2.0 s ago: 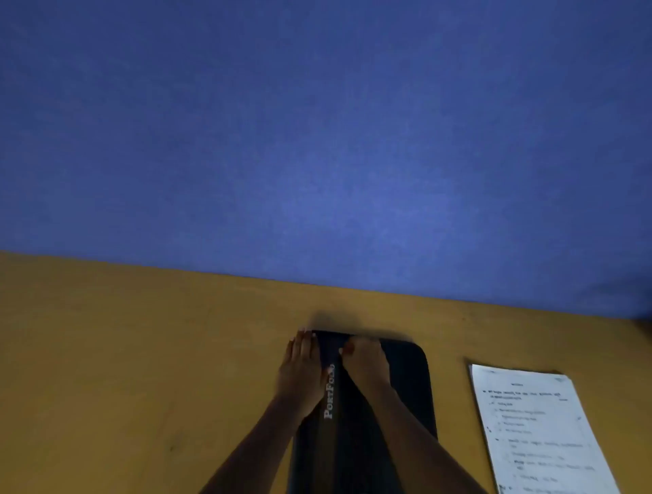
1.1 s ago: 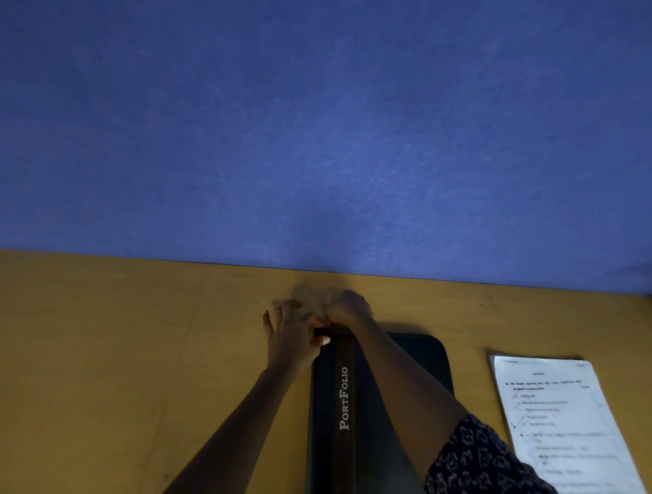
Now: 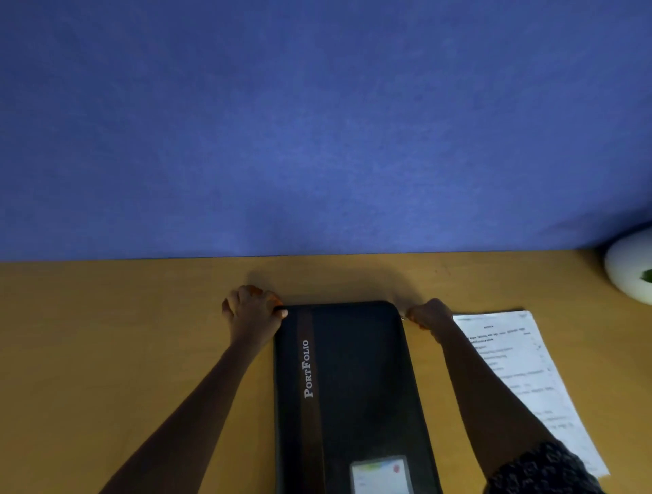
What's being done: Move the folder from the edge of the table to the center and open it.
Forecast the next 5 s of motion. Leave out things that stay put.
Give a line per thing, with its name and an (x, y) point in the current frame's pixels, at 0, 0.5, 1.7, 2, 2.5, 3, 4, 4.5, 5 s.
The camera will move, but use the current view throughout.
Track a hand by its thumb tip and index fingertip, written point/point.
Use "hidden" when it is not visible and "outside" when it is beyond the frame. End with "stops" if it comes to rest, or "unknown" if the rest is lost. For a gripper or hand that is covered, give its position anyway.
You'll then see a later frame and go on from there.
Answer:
black zippered portfolio folder: (351, 392) (348, 402) (349, 408) (349, 408) (349, 405) (351, 412) (350, 414) (345, 421) (353, 429)
left hand: (284, 312)/(275, 302) (357, 310)/(355, 296) (363, 459)/(351, 403) outside/(363, 453) outside outside outside outside outside
right hand: (408, 316)/(412, 320) (414, 322)/(406, 318) (446, 478)/(443, 465) outside outside outside outside outside outside

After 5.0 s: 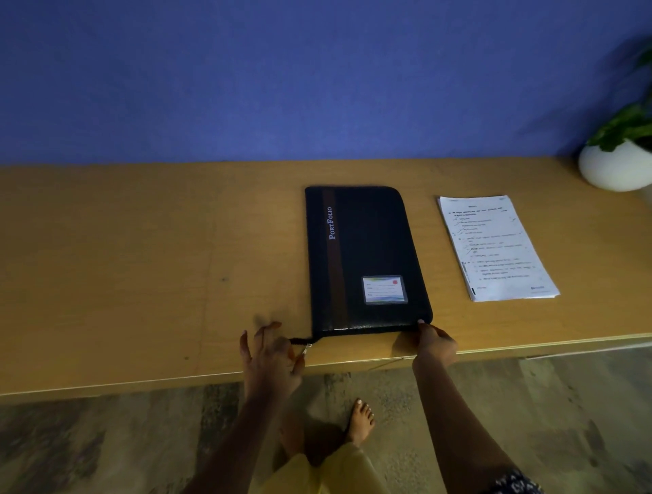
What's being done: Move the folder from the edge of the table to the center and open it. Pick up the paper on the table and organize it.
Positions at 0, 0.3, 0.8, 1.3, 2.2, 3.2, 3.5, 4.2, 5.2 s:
black zippered portfolio folder: (365, 257) (368, 254) (351, 241) (304, 260) (304, 262) (298, 261) stops
stack of written white papers: (495, 245) (495, 245) (495, 245) (495, 245) (495, 245) (495, 245) (497, 247) (491, 252) (518, 200)
left hand: (302, 358)/(288, 352) (312, 340)/(293, 327) (351, 329)/(329, 293) (268, 323)/(264, 330) (242, 333)/(243, 342) (456, 254)/(453, 255) (473, 249)/(458, 248) (471, 247)/(449, 242) (483, 211)/(472, 199)
right hand: (421, 322)/(425, 327) (424, 319)/(433, 323) (389, 295)/(379, 300) (331, 296)/(325, 294) (382, 329)/(391, 312) (518, 259)/(539, 257) (521, 254)/(545, 251) (517, 254)/(527, 250) (543, 218)/(544, 204)

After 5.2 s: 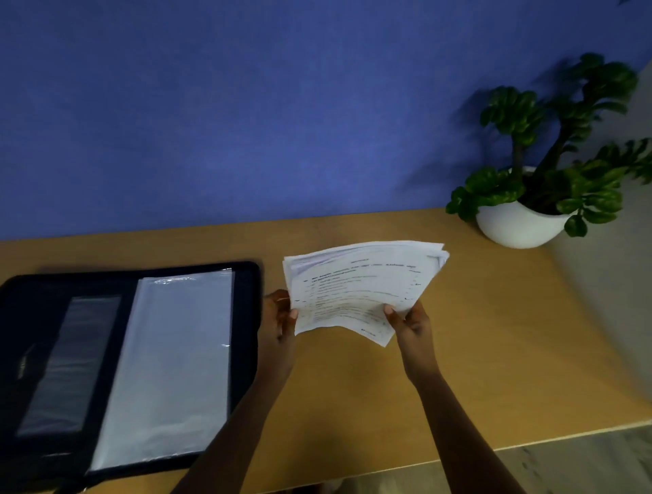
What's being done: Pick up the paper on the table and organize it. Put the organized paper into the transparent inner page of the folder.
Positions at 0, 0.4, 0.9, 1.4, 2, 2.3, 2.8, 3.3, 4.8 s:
stack of written white papers: (354, 288) (349, 290) (334, 298) (360, 301) (367, 298) (363, 303) (358, 306) (369, 305) (300, 343)
left hand: (299, 309)/(290, 293) (294, 298)/(297, 294) (296, 324)/(298, 318) (298, 314)/(293, 316) (291, 299)/(294, 285) (290, 305)/(294, 291) (286, 297)/(289, 296) (270, 332)/(244, 309) (175, 484)/(203, 442)
right hand: (386, 308)/(389, 290) (388, 307)/(386, 297) (394, 312)/(380, 305) (408, 318)/(398, 313) (420, 316)/(411, 304) (415, 324)/(411, 305) (408, 321)/(401, 317) (406, 333)/(401, 331) (311, 391)/(322, 383)

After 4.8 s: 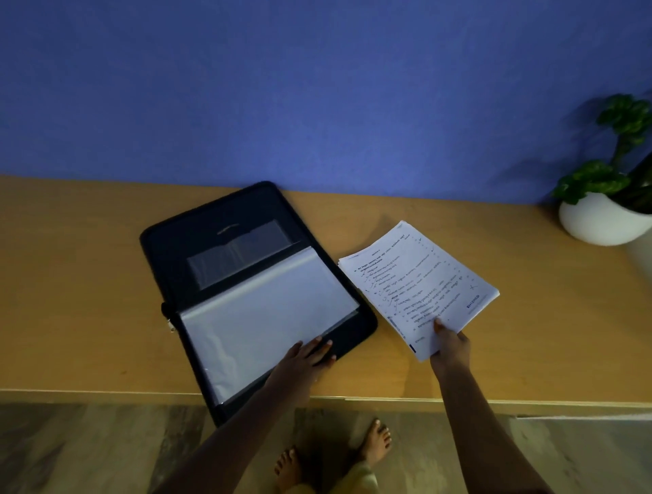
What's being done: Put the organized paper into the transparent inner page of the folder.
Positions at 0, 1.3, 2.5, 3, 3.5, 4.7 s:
stack of written white papers: (420, 285) (430, 298) (421, 284) (388, 284) (368, 309) (367, 302)
left hand: (313, 379)/(334, 352) (307, 320)/(307, 324) (311, 323)/(298, 307) (312, 323)/(293, 290) (336, 329)/(324, 305) (312, 263)/(315, 262)
right hand: (432, 321)/(435, 320) (448, 334)/(451, 331) (446, 311)/(445, 306) (420, 306)/(416, 304) (405, 334)/(401, 331) (413, 314)/(408, 312)

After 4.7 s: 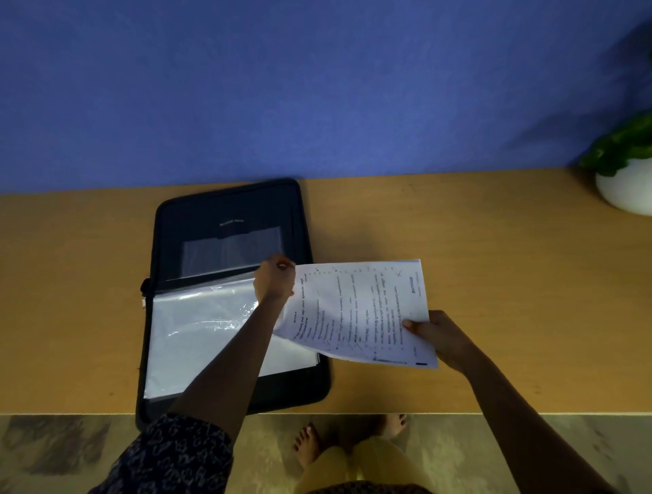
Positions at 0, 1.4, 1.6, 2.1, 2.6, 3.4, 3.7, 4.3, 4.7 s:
black zippered portfolio folder: (232, 280) (232, 280) (232, 280) (232, 280) (232, 280) (234, 281) (235, 284) (263, 289) (279, 281)
stack of written white papers: (351, 311) (290, 320) (266, 325) (247, 332) (215, 341) (210, 345) (217, 347) (276, 338) (303, 310)
left hand: (288, 270)/(292, 269) (309, 354)/(305, 357) (307, 356)/(304, 358) (303, 356)/(302, 361) (299, 359)/(298, 361) (149, 389)/(130, 389) (156, 388)/(140, 392) (246, 403)/(251, 409) (222, 363)/(227, 370)
right hand: (402, 323)/(397, 319) (343, 315)/(338, 306) (322, 316)/(324, 307) (331, 331)/(324, 322) (296, 342)/(307, 322) (323, 377)/(338, 368) (333, 377)/(339, 378) (319, 387)/(321, 384) (366, 360)/(373, 350)

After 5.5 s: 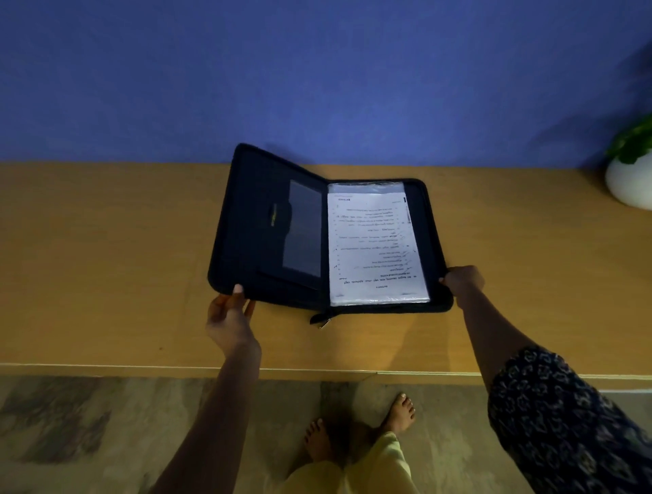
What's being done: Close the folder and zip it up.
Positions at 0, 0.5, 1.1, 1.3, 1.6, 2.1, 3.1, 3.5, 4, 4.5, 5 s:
black zippered portfolio folder: (328, 242) (369, 240) (389, 244) (388, 245) (387, 246) (389, 244) (387, 245) (385, 247) (384, 247) (380, 247) (379, 251)
left hand: (241, 290)/(238, 294) (357, 277)/(347, 266) (324, 314)/(328, 298) (324, 320)/(326, 305) (322, 318)/(327, 308) (321, 316)/(328, 305) (402, 288)/(423, 262) (430, 274)/(453, 269) (437, 271)/(458, 263) (445, 262)/(452, 247) (388, 177)/(382, 166)
right hand: (440, 278)/(448, 282) (435, 269)/(438, 272) (451, 293)/(449, 291) (448, 300)/(452, 298) (347, 328)/(349, 328) (342, 325)/(341, 325) (454, 320)/(454, 315) (452, 325)/(452, 317) (456, 261)/(454, 256) (433, 191)/(429, 191) (432, 189)/(431, 190)

